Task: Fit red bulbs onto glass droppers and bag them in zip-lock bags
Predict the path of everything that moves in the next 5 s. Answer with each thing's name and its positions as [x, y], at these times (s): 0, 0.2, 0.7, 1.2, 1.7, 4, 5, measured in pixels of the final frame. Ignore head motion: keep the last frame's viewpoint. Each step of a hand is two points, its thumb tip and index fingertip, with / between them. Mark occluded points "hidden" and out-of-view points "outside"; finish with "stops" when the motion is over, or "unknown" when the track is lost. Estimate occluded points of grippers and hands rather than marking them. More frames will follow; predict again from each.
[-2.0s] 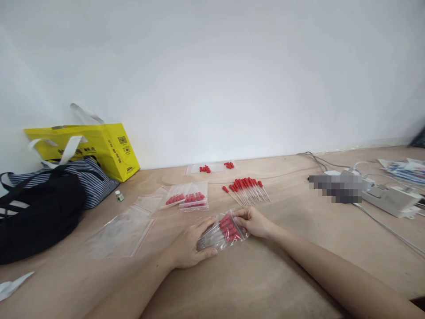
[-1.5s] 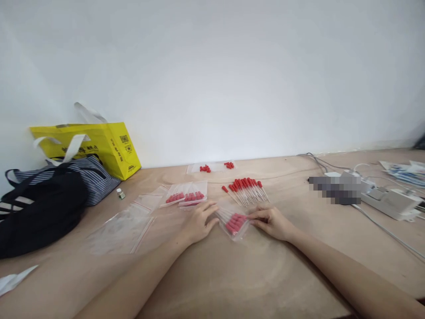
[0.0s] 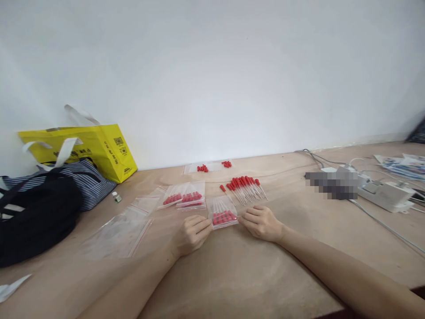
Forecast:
zip-lock bag of red droppers: [222, 214] [222, 213] [220, 213] [219, 212] [219, 212] [205, 188] [205, 188]
clear zip-lock bag: [122, 237] [122, 237] [122, 237] [122, 237] [122, 237] [165, 251] [218, 229]
glass dropper with red bulb: [226, 192] [226, 192] [226, 192] [226, 192] [226, 192] [226, 192] [255, 196]
left hand: [210, 229]/[215, 231] [214, 229]/[219, 229] [220, 229]/[226, 229] [221, 226]/[226, 227] [208, 225]/[214, 225] [175, 238]/[181, 234] [227, 252]/[223, 218]
right hand: [243, 222]/[239, 222] [242, 222]/[238, 222] [234, 227]/[231, 226] [231, 225]/[227, 225] [236, 223]/[229, 224] [235, 215]/[234, 216] [252, 195]/[259, 178]

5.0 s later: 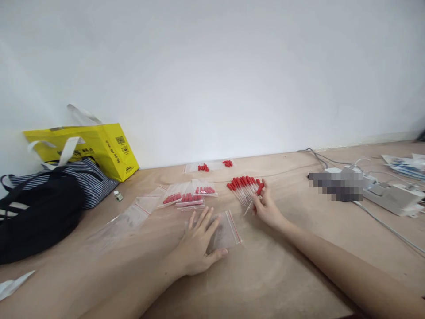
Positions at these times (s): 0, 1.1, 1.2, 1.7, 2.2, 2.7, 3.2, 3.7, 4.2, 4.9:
glass dropper with red bulb: [255, 198] [234, 218] [231, 222] [221, 234] stops
glass dropper with red bulb: hidden hidden hidden hidden hidden hidden [247, 189] [256, 199] [238, 213] [225, 228]
right hand: [252, 195]/[260, 179] [239, 213]/[239, 210] [235, 220]/[235, 215] [229, 230]/[224, 214] [233, 227]/[227, 213] [245, 187]/[247, 189] [240, 183]/[242, 188] [252, 198]/[260, 184] [243, 205]/[246, 204] [231, 221]/[234, 230]

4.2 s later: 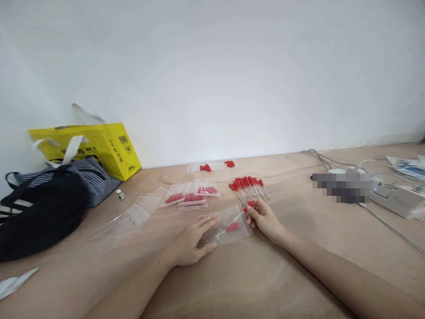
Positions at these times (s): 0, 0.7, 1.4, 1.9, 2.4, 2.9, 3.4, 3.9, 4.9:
glass dropper with red bulb: [241, 213] [228, 228] [224, 229] stops
glass dropper with red bulb: hidden hidden hidden [238, 192] [257, 203] [236, 213] [222, 225] stops
glass dropper with red bulb: hidden hidden hidden hidden hidden hidden hidden [237, 193] [259, 202]
right hand: [246, 205]/[249, 204] [234, 221]/[237, 230] [237, 191]/[240, 190] [236, 187]/[239, 191] [256, 198]/[262, 189] [239, 211]/[243, 210] [239, 210]/[240, 216] [237, 194]/[239, 197] [257, 195]/[257, 201]

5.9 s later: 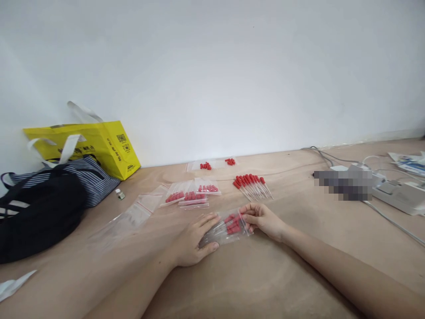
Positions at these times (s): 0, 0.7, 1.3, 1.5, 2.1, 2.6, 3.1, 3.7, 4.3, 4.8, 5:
clear zip-lock bag: [226, 226] [226, 228] [226, 227] [226, 228] [225, 226] [225, 223] [223, 222] [224, 222] [222, 226] [231, 234] [236, 223]
glass dropper with red bulb: [232, 219] [221, 220] [221, 220] [221, 220] [221, 220] [221, 220] [221, 220] hidden hidden hidden hidden
glass dropper with red bulb: hidden hidden [239, 191] [239, 189] [261, 206] [256, 208] [251, 210] [234, 222] [221, 234] hidden hidden
left hand: [215, 245]/[220, 218] [216, 246]/[221, 218] [218, 246]/[221, 221] [218, 247]/[221, 222] [215, 242]/[221, 221] [216, 239]/[221, 218] [215, 238]/[219, 216] [216, 239]/[220, 218] [216, 239]/[221, 218] [219, 237]/[231, 227] [219, 221]/[228, 212]
right hand: [240, 217]/[242, 214] [238, 215]/[242, 220] [236, 189]/[240, 189] [237, 187]/[239, 187] [258, 201]/[265, 193] [256, 204]/[263, 201] [253, 204]/[258, 204] [240, 216]/[243, 215] [235, 239]/[237, 234] [254, 224]/[247, 217] [257, 226]/[246, 226]

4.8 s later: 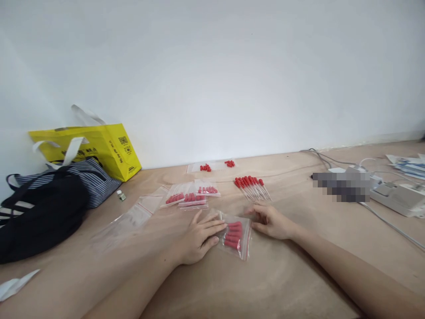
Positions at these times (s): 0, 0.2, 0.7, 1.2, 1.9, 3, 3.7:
clear zip-lock bag: [230, 235] [235, 225] [229, 219] [229, 215] [227, 212] [227, 211] [230, 214]
left hand: [218, 238]/[230, 228] [219, 223]/[228, 213] [223, 244]/[227, 239] [224, 238]/[226, 230] [216, 228]/[221, 229] [226, 225]/[230, 225] [220, 211]/[216, 202]
right hand: [252, 225]/[246, 218] [255, 227]/[245, 227] [249, 228]/[243, 227] [247, 223]/[245, 223] [249, 226]/[247, 226] [245, 224]/[243, 225] [253, 222]/[249, 226]

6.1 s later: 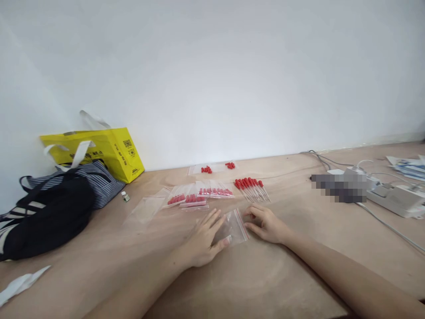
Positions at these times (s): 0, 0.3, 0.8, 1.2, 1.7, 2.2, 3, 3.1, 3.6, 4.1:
glass dropper with red bulb: hidden hidden hidden hidden [257, 186] [254, 186] [251, 200] [242, 208] [223, 224] [222, 225]
left hand: [228, 242]/[228, 218] [229, 246]/[228, 221] [228, 245]/[226, 219] [221, 239]/[222, 215] [221, 238]/[223, 219] [221, 238]/[223, 220] [221, 236]/[221, 213] [221, 237]/[220, 213] [219, 236]/[220, 214] [217, 240]/[220, 222]
right hand: [248, 226]/[243, 222] [247, 235]/[239, 231] [248, 255]/[232, 229] [247, 256]/[231, 238] [248, 183]/[251, 183] [245, 180]/[247, 183] [253, 195]/[256, 195] [245, 201]/[250, 201] [236, 217]/[235, 219] [251, 187]/[254, 192]

